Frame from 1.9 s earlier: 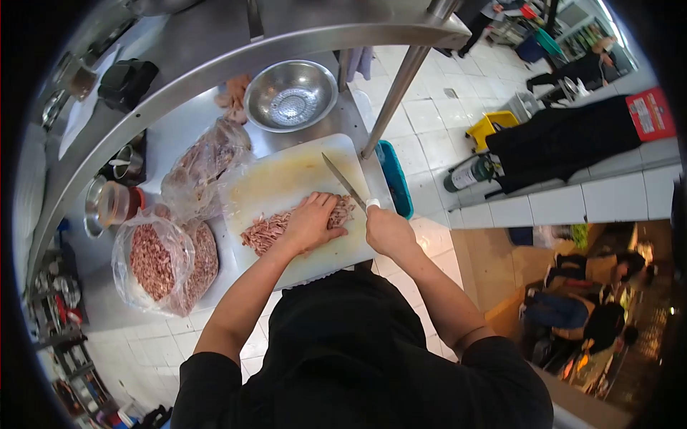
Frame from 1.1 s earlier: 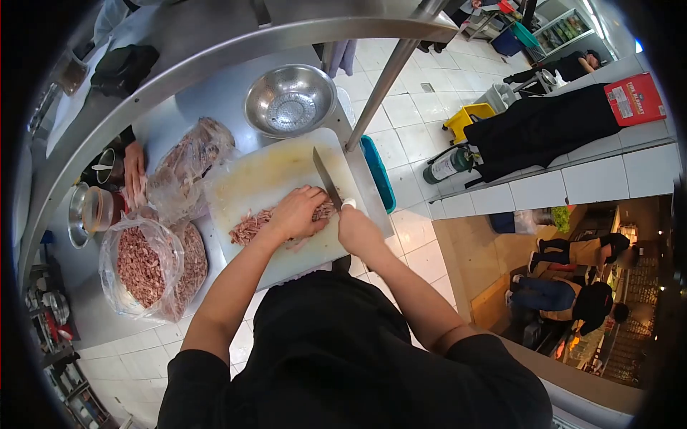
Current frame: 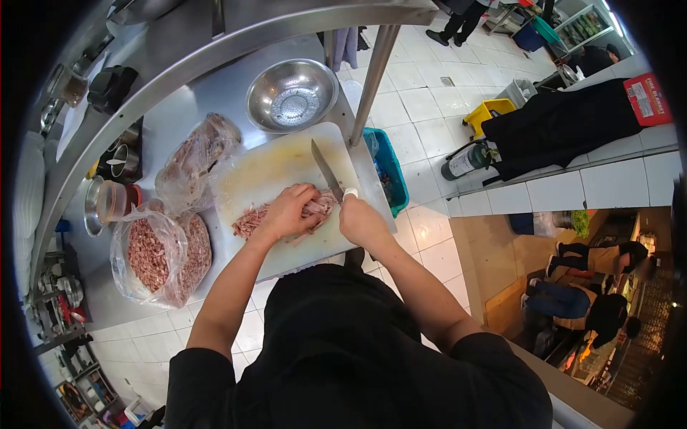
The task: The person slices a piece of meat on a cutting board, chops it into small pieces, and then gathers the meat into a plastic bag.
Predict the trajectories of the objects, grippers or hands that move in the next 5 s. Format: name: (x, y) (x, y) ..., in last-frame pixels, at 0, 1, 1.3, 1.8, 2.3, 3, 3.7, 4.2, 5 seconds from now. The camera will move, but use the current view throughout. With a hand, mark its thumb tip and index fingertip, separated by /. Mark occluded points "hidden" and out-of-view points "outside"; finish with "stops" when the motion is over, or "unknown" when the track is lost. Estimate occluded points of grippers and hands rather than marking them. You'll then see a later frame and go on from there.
white-handled kitchen knife: (333, 181) (324, 194) (323, 191) (318, 201) (316, 185) (310, 196) (308, 201) (315, 214) (302, 215)
left hand: (318, 218)/(317, 198) (312, 204)/(316, 197) (312, 204)/(315, 197) (307, 207)/(310, 203) (304, 209)/(307, 203) (297, 204)/(297, 200) (297, 207)/(297, 202) (290, 210)/(293, 205) (290, 211)/(292, 206)
right hand: (348, 212)/(351, 208) (331, 219)/(339, 223) (331, 222)/(335, 220) (331, 234)/(336, 230) (327, 214)/(328, 212) (321, 221)/(325, 218) (312, 230)/(318, 229) (327, 243)/(333, 240) (312, 245)/(318, 243)

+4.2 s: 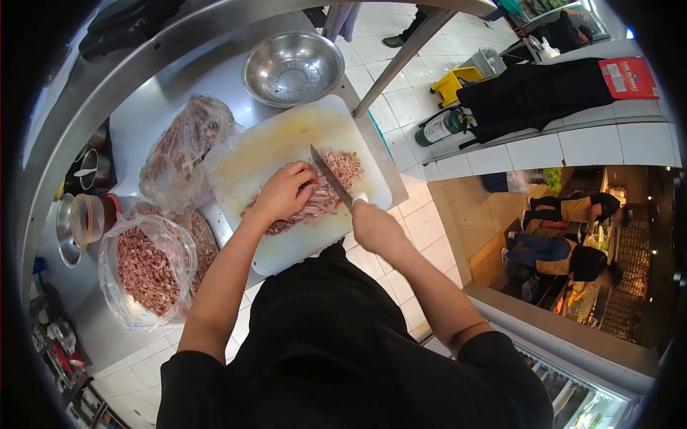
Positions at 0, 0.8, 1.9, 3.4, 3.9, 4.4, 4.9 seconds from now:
white-handled kitchen knife: (339, 188) (331, 189) (323, 182) (335, 178) (324, 177) (316, 172) (317, 189)
left hand: (313, 187)/(314, 181) (311, 188)/(312, 182) (310, 196)/(310, 186) (320, 204)/(308, 173) (304, 193)/(308, 182) stops
right hand: (358, 215)/(361, 213) (349, 219)/(351, 217) (343, 214)/(345, 213) (347, 204)/(354, 209) (338, 209)/(342, 209) (333, 200)/(334, 198) (337, 220)/(339, 221)

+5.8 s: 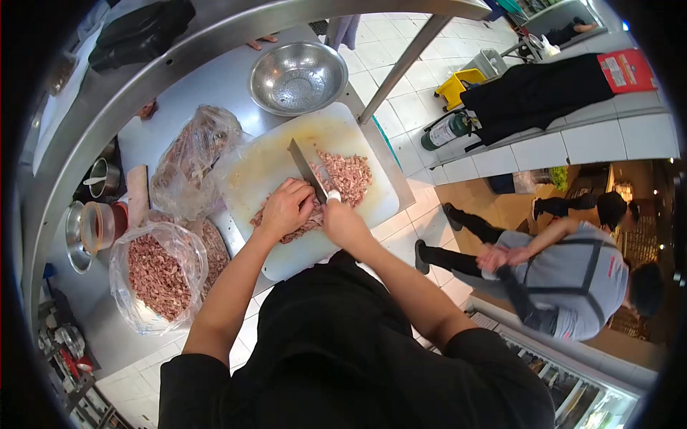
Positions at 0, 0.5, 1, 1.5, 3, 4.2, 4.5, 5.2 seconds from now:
white-handled kitchen knife: (315, 180) (316, 194) (312, 178) (340, 175) (321, 188) (312, 182) (310, 196) (309, 205)
left hand: (310, 199)/(311, 193) (307, 201)/(308, 196) (307, 201)/(307, 195) (317, 221)/(318, 212) (308, 212)/(304, 191) (298, 210)/(300, 201) stops
right hand: (324, 208)/(331, 211) (330, 229)/(336, 230) (323, 199)/(331, 202) (350, 203)/(357, 207) (338, 220)/(343, 219) (327, 209)/(333, 212) (330, 227)/(335, 227) (332, 236)/(335, 236)

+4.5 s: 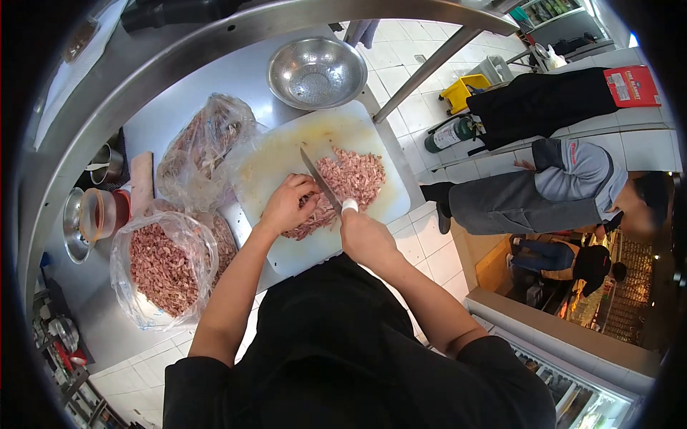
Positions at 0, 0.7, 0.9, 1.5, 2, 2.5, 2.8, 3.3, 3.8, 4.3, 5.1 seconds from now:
white-handled kitchen knife: (328, 192) (326, 200) (318, 181) (325, 186) (321, 201) (320, 197) (308, 187) (322, 184) (322, 185) (323, 187) (321, 191)
left hand: (315, 199)/(316, 192) (314, 202)/(314, 195) (315, 203)/(314, 196) (312, 210)/(312, 199) (310, 212)/(310, 202) (306, 214)/(307, 204) (306, 218)/(307, 208) (300, 216)/(304, 205) (323, 220)/(298, 180) (320, 212)/(313, 190) (313, 212)/(315, 202)
right hand: (347, 223)/(352, 224) (349, 233)/(351, 233) (340, 216)/(342, 216) (346, 216)/(350, 214) (345, 232)/(347, 231) (342, 228)/(345, 224) (332, 224)/(334, 220) (336, 209)/(345, 211) (337, 209)/(346, 210) (342, 214)/(347, 214) (330, 218)/(338, 223)

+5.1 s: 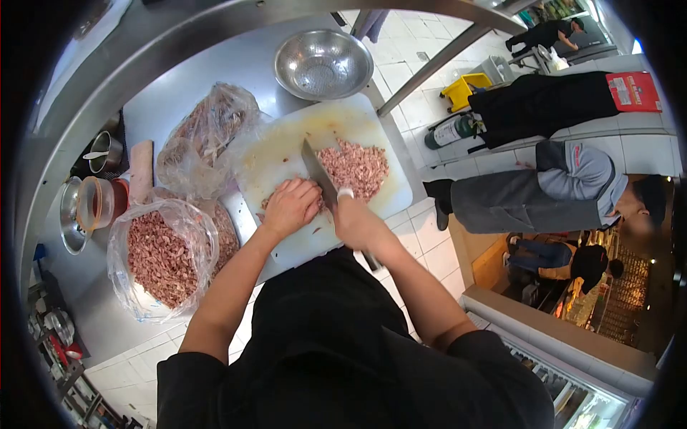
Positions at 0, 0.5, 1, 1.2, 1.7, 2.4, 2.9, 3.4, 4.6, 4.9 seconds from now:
white-handled kitchen knife: (325, 181) (317, 169) (306, 173) (312, 185) (322, 172) (312, 183) (313, 193) (306, 190) (301, 194) (302, 182)
left hand: (317, 203)/(318, 192) (313, 201)/(313, 193) (308, 201)/(307, 192) (307, 199)/(307, 191) (293, 170)/(292, 167) (293, 195)/(293, 190) (296, 199)/(296, 192) (296, 199)/(296, 192) (293, 206)/(293, 199) (291, 205)/(291, 197)
right hand: (334, 209)/(342, 214) (322, 199)/(329, 202) (326, 211)/(327, 205) (323, 212)/(330, 214) (331, 198)/(340, 200) (332, 212)/(337, 209) (340, 223)/(344, 223) (327, 221)/(328, 220) (321, 222)/(324, 219) (320, 206)/(329, 207)

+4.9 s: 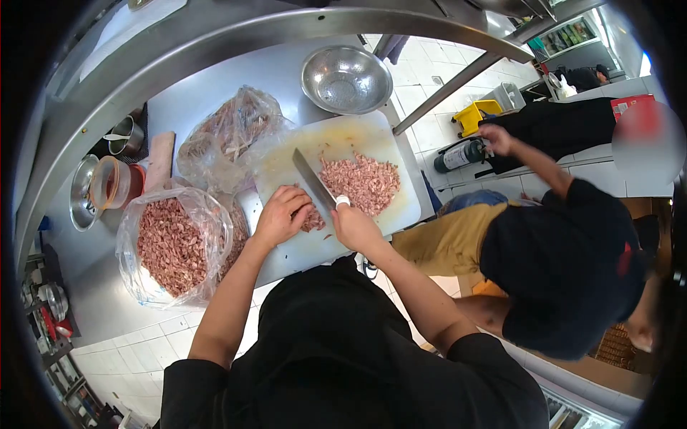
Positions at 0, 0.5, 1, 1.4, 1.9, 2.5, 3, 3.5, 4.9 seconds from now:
white-handled kitchen knife: (319, 189) (305, 186) (322, 191) (322, 196) (302, 196) (299, 190) (297, 207) (288, 188) (313, 199)
left hand: (307, 209)/(307, 202) (303, 213)/(306, 206) (295, 193)/(296, 185) (300, 212)/(301, 201) (294, 212)/(297, 206) (290, 215)/(296, 210) (282, 211)/(286, 206) (283, 217)/(287, 215) (310, 222)/(309, 206)
right hand: (334, 213)/(341, 215) (328, 220)/(328, 220) (337, 214)/(345, 215) (337, 224)/(344, 224) (324, 226)/(325, 224) (311, 216)/(321, 216) (317, 232)/(319, 230) (302, 215)/(309, 215) (335, 230)/(338, 223)

